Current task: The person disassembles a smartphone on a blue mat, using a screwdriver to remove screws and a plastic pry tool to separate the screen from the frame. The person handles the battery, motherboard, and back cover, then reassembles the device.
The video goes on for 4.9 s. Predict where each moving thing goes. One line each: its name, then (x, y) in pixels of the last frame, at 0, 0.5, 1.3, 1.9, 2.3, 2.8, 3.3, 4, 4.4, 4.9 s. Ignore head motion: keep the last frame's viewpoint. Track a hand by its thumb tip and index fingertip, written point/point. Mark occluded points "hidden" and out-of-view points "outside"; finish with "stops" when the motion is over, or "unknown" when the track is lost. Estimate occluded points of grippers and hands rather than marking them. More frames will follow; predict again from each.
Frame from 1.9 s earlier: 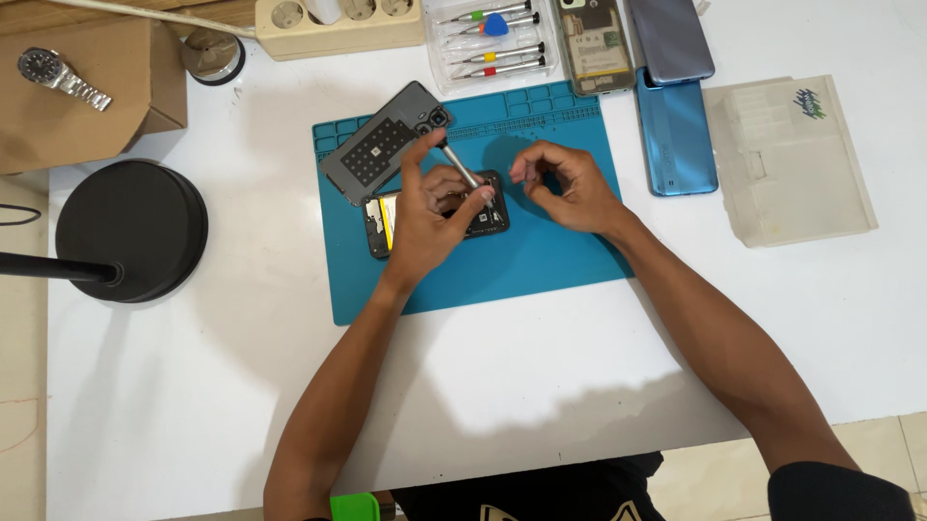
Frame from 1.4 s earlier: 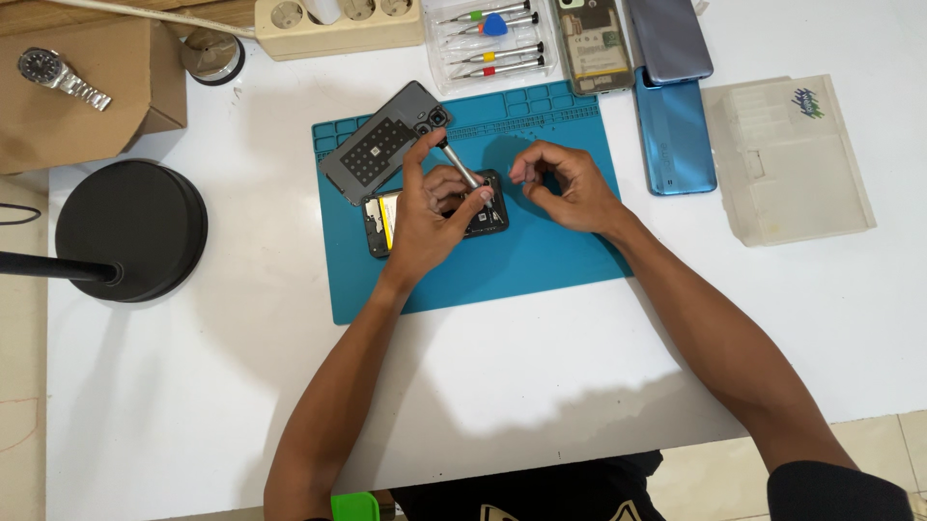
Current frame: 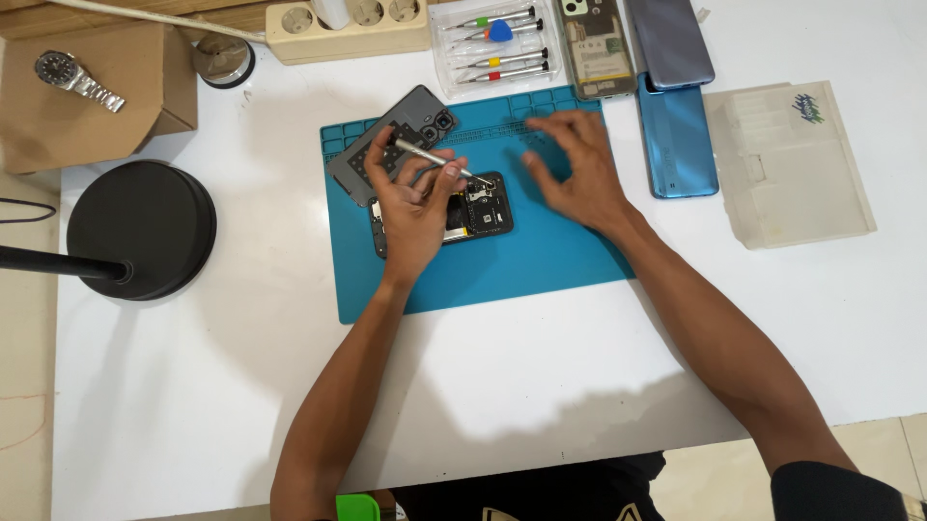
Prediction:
opened black smartphone: (442, 216) (444, 216) (503, 210) (507, 210) (508, 213) (501, 225) stops
silver screwdriver: (440, 161) (361, 145) (391, 158) (398, 160) (397, 161) (418, 160) (430, 166) (410, 163) (408, 162) (396, 171)
left hand: (450, 168)/(391, 128) (377, 151)/(303, 110) (413, 167)/(353, 112) (420, 171)/(360, 115) (416, 169)/(354, 116) (426, 167)/(369, 125) (441, 174)/(386, 129) (421, 167)/(363, 129) (419, 167)/(360, 132) (407, 177)/(348, 137)
right hand: (524, 161)/(526, 122) (495, 256)/(486, 155) (563, 244)/(531, 174) (563, 245)/(534, 178) (566, 248)/(535, 181) (526, 271)/(500, 196) (479, 204)/(483, 193) (564, 126)/(553, 113) (555, 144)/(544, 129) (552, 143)/(543, 127)

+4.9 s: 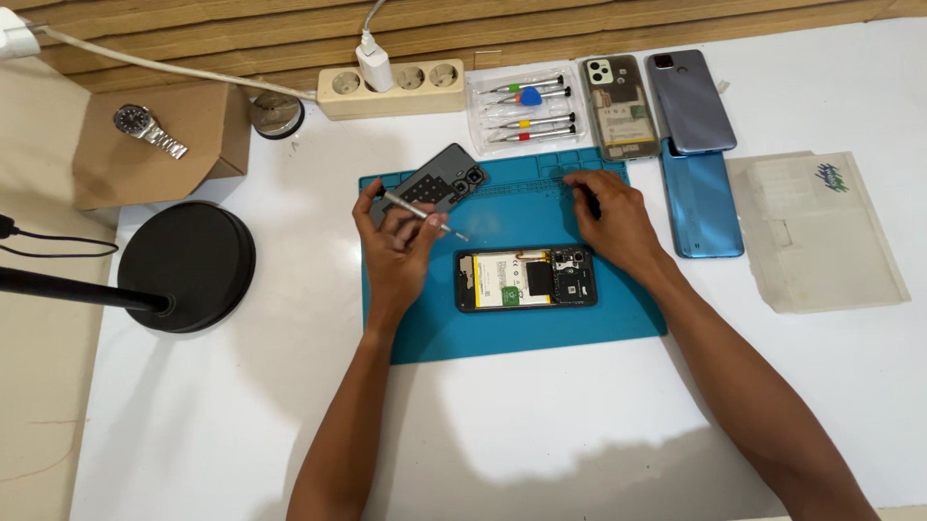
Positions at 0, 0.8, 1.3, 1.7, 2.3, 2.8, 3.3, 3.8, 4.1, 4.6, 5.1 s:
opened black smartphone: (526, 278) (529, 275) (530, 274) (532, 272) (532, 272) (532, 272) (532, 272) (532, 272) (532, 272) (530, 275) (538, 240)
silver screwdriver: (423, 216) (433, 240) (435, 234) (441, 235) (443, 233) (438, 228) (436, 226) (435, 226) (436, 227) (437, 238) (443, 233)
left hand: (433, 222)/(380, 182) (446, 248)/(399, 197) (448, 245)/(397, 197) (451, 243)/(400, 199) (454, 243)/(400, 197) (448, 234)/(396, 193) (446, 232)/(395, 191) (447, 231)/(396, 191) (447, 232)/(395, 189) (448, 243)/(400, 194) (457, 243)/(410, 192)
right hand: (575, 195)/(566, 179) (519, 321)/(499, 253) (497, 285)/(493, 246) (494, 278)/(494, 265) (492, 272)/(494, 262) (562, 193)/(559, 177) (554, 209)/(547, 193) (574, 210)/(565, 174) (576, 212)/(567, 181) (521, 325)/(501, 255) (521, 283)/(510, 237)

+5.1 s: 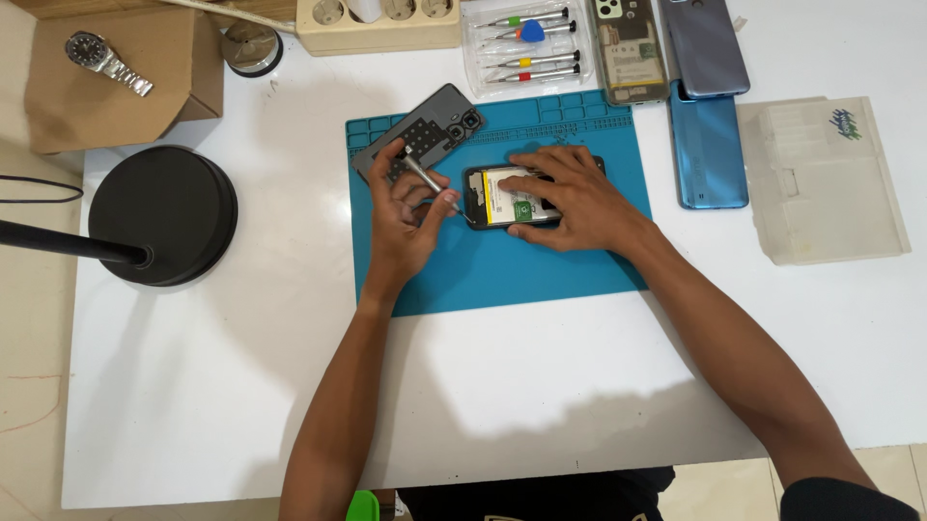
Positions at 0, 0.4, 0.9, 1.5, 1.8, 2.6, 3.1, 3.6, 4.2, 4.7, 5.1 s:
opened black smartphone: (533, 194) (533, 194) (531, 193) (531, 198) (530, 197) (530, 197) (523, 224) stops
left hand: (450, 196)/(399, 142) (457, 203)/(413, 149) (457, 204)/(413, 148) (454, 201)/(408, 145) (449, 197)/(398, 141) (448, 197)/(395, 141) (438, 190)/(380, 142) (449, 196)/(394, 145) (447, 188)/(390, 141) stops
right hand: (514, 238)/(503, 191) (511, 238)/(502, 191) (511, 238)/(502, 191) (510, 244)/(501, 195) (510, 242)/(502, 194) (510, 242)/(501, 194) (491, 248)/(489, 205) (486, 234)/(487, 215) (565, 139)/(568, 127) (590, 145)/(591, 101) (571, 137)/(582, 97)

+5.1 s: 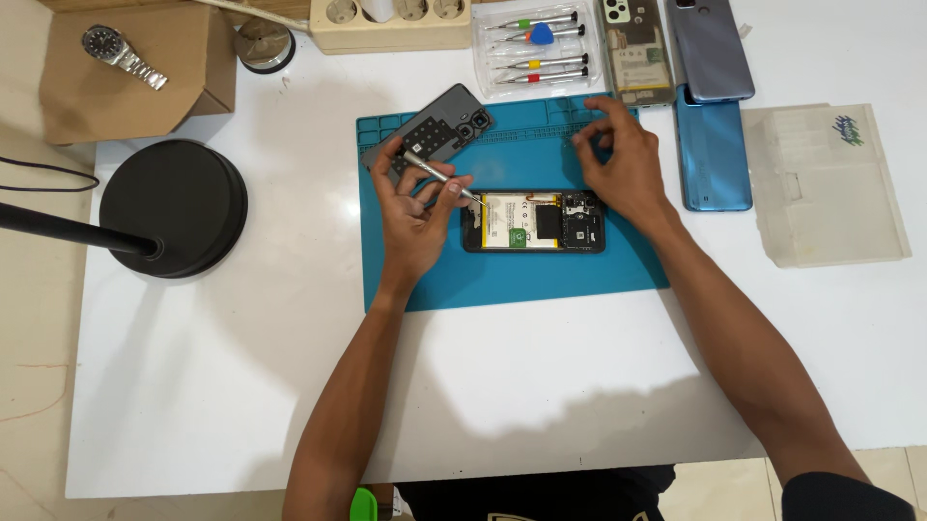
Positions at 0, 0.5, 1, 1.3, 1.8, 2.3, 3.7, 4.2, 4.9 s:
opened black smartphone: (533, 221) (533, 221) (533, 221) (534, 221) (534, 221) (535, 209) (528, 188) (535, 185) (559, 197)
silver screwdriver: (442, 178) (441, 177) (416, 166) (424, 173) (436, 180) stops
left hand: (454, 184)/(402, 137) (455, 181)/(399, 135) (430, 172)/(365, 140) (435, 171)/(410, 165) (445, 185)/(437, 182) (490, 233)/(493, 200) (486, 223)/(482, 206) (499, 232)/(488, 214) (556, 285)/(540, 237)
right hand: (576, 140)/(587, 101) (562, 156)/(589, 117) (517, 270)/(513, 181) (520, 276)/(513, 186) (584, 279)/(550, 179) (594, 243)/(560, 187) (563, 176)/(568, 122) (558, 172)/(555, 126) (541, 206)/(559, 134)

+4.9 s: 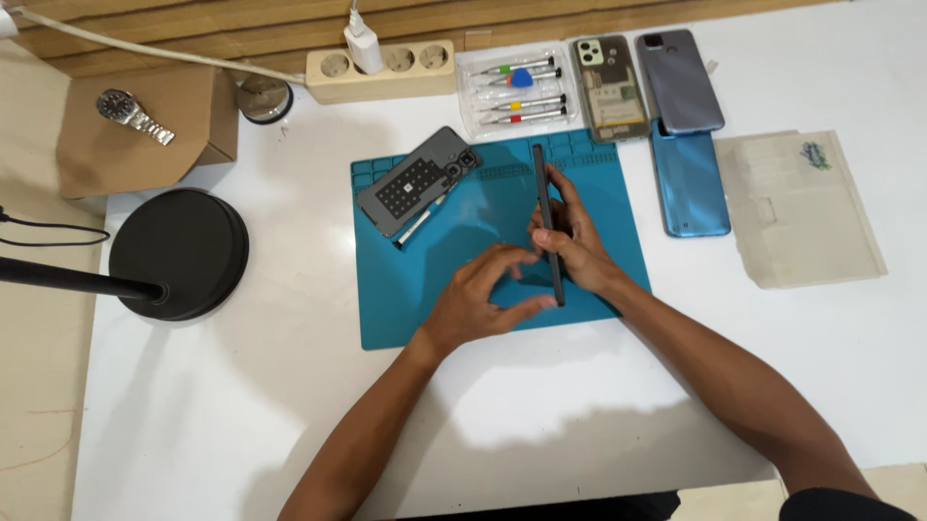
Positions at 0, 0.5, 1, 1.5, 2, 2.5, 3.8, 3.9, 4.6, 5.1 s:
opened black smartphone: (549, 224) (538, 216) (538, 210) (540, 207) (546, 210) (542, 217) (536, 222) (535, 225) (537, 231) (528, 231)
yellow-banded screwdriver: (524, 104) (524, 104) (524, 104) (485, 83) (493, 168) (518, 176) hidden hidden (503, 194) (505, 193)
left hand: (551, 310)/(533, 264) (485, 100)/(484, 99) (491, 109)/(488, 109) (428, 46)/(438, 49) (497, 174)/(513, 177) (518, 184)/(521, 185) (503, 204)/(496, 201) (496, 205)/(491, 212) (506, 197)/(503, 199) (486, 204)/(477, 214)
right hand: (533, 233)/(548, 163) (511, 220)/(553, 156) (512, 210)/(555, 154) (519, 209)/(551, 151) (530, 213)/(547, 154) (530, 226)/(551, 157) (504, 249)/(558, 155) (499, 254)/(557, 157) (517, 255)/(552, 161) (504, 259)/(546, 161)

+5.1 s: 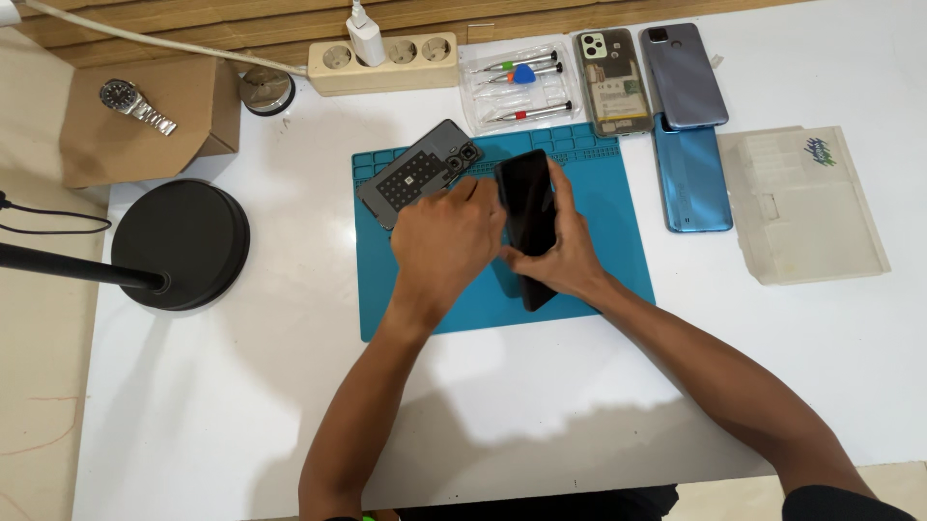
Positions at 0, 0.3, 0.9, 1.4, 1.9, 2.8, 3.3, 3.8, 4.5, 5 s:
left hand: (488, 199)/(479, 208) (475, 213)/(468, 215) (510, 194)/(513, 187) (473, 217)/(471, 223) (478, 218)/(473, 225) (512, 193)/(510, 190) (507, 197)/(506, 196) (490, 208)/(479, 227) (503, 200)/(500, 212) (501, 205)/(496, 202)
right hand: (506, 254)/(549, 156) (500, 262)/(546, 160) (521, 251)/(549, 161) (505, 263)/(550, 158) (509, 268)/(543, 160) (525, 250)/(542, 166) (527, 254)/(543, 166) (514, 262)/(552, 159) (530, 257)/(548, 166) (519, 257)/(554, 161)

